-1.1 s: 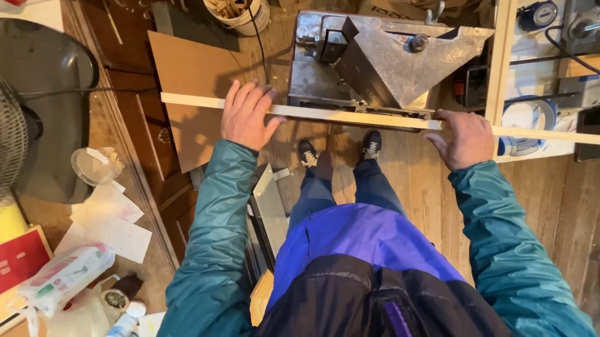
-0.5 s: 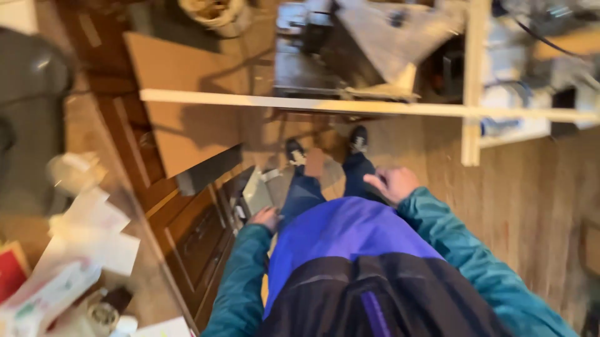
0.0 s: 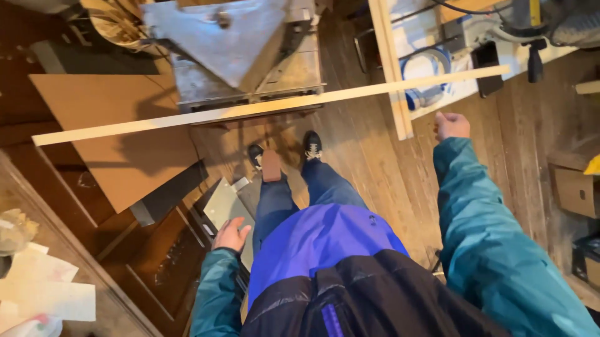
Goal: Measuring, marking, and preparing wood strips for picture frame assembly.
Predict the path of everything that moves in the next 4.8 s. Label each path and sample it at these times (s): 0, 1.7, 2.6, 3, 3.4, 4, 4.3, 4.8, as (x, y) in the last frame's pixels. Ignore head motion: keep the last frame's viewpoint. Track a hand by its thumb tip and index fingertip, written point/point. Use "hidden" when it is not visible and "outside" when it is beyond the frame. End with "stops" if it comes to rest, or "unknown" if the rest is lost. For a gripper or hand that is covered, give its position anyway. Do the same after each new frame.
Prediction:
long pale wood strip: (272, 106) (272, 106) (272, 106) (272, 106) (272, 106) (272, 106) (272, 106) (244, 126)
blue tape measure: hidden hidden (156, 268) (157, 269) (160, 276) (282, 223) (278, 183) (339, 121)
left hand: (248, 226)/(241, 217) (246, 206)/(238, 201) (171, 236)/(167, 229) (178, 236)/(178, 229) (185, 235)/(185, 231) (27, 236)/(32, 235) (24, 199)/(35, 199) (77, 140)/(89, 130)
right hand: (442, 110)/(443, 116) (286, 106)/(270, 93) (199, 237)/(185, 216) (199, 238)/(185, 220) (191, 242)/(178, 228) (357, 153)/(363, 156) (345, 131)/(357, 133) (336, 104)/(343, 110)

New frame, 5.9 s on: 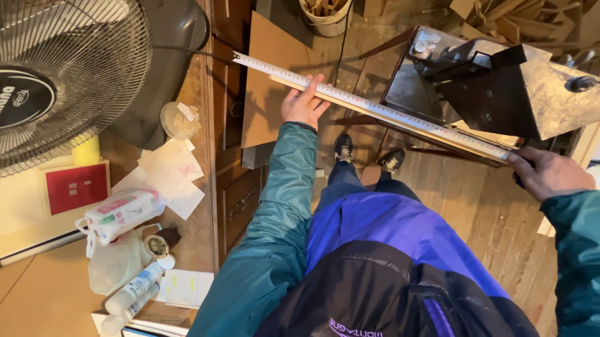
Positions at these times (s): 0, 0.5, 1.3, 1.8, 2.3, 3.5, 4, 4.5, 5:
long pale wood strip: (464, 149) (466, 144) (467, 143) (467, 142) (455, 138) (498, 140) (493, 142) (481, 140) (479, 138)
blue tape measure: (525, 171) (524, 170) (525, 167) (522, 164) (571, 172) outside outside outside outside
left hand: (311, 82)/(310, 76) (311, 84)/(310, 77) (310, 84)/(309, 77) (311, 84)/(311, 79) (294, 81)/(291, 76) (276, 84)/(273, 77) (267, 83)/(266, 80) (262, 85)/(263, 82) (259, 88)/(258, 83)
right hand: (511, 158)/(514, 162) (511, 157)/(516, 153) (514, 155)/(518, 151) (511, 156)/(520, 152) (545, 167)/(566, 169) outside outside outside outside

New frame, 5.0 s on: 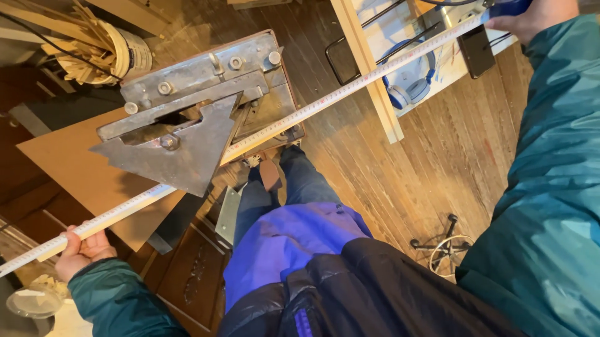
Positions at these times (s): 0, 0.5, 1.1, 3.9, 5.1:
long pale wood strip: (262, 139) (262, 140) (259, 140) (273, 129) (273, 137)
blue tape measure: (509, 7) (505, 7) (488, 14) hidden hidden
blue pen with red cap: hidden hidden hidden (364, 124) (184, 177)
left hand: (67, 236)/(67, 231) (64, 235)/(65, 231) (62, 235)/(62, 230) (90, 204)/(88, 196) (103, 203)/(103, 196)
right hand: (492, 24)/outside (492, 22)/(510, 3) (483, 31)/(496, 8) (365, 154)/(364, 147) (190, 183)/(181, 171)

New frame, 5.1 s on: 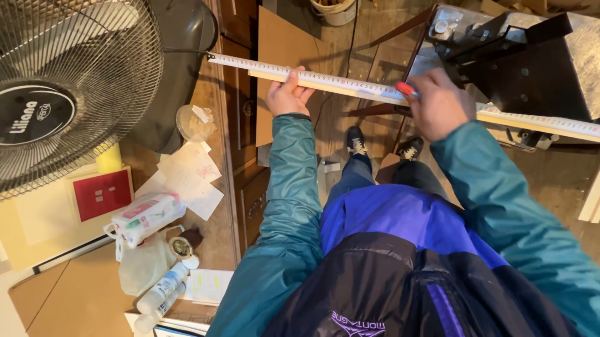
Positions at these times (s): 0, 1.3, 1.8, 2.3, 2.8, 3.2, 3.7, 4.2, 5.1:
long pale wood strip: (473, 116) (474, 118) (471, 117) (468, 115) (487, 116) (493, 119) stops
blue pen with red cap: (409, 91) (396, 90) (395, 90) (460, 125) (479, 128) (475, 130) (472, 125) (465, 121) (463, 120)
right hand: (410, 98)/(410, 85) (400, 96)/(404, 89) (396, 95)/(403, 90) (454, 109)/(434, 114) (454, 114)/(450, 110) (452, 119)/(456, 115) (449, 115)/(450, 114) (440, 112)/(446, 111) (440, 111)/(444, 111)

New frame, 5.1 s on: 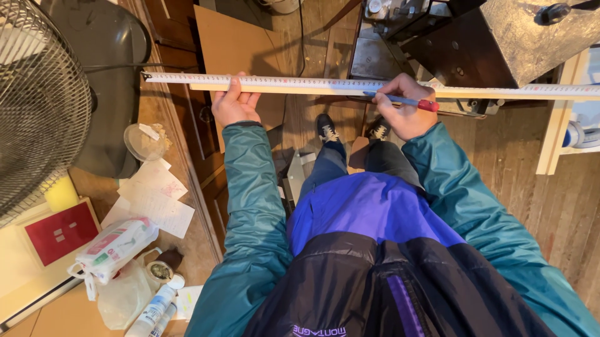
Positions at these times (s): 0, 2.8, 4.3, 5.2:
long pale wood strip: (439, 95) (424, 112) (416, 189) (421, 196)
blue pen with red cap: (403, 100) outside outside outside
left hand: (232, 79)/(230, 74) (236, 81)/(231, 74) (238, 154)/(234, 149) (249, 143)/(247, 139)
right hand: (379, 95)/(384, 93) outside outside outside

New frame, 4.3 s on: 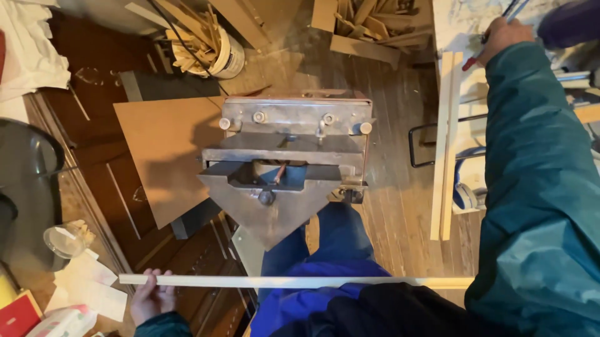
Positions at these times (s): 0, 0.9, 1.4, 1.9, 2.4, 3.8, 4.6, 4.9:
long pale wood strip: (333, 283) (336, 291) (344, 286) (333, 269) (302, 244) (263, 182) stops
blue tape measure: (491, 36) (498, 56) (493, 79) (493, 79) (493, 79) hidden hidden hidden
blue pen with red cap: (474, 58) (469, 92) (469, 92) (469, 92) (469, 92) hidden hidden hidden
left hand: (149, 278)/(147, 272) (160, 267)/(160, 260) (161, 260)/(162, 250) (154, 230)/(161, 222) (173, 234)/(170, 225) (186, 182)/(192, 173) (187, 187)/(196, 176) (188, 187)/(198, 176)
right hand: (478, 52)/(493, 30) (487, 72)/(474, 59) (509, 99)/(508, 95) (369, 295)/(370, 274) (376, 252)/(377, 237) unknown

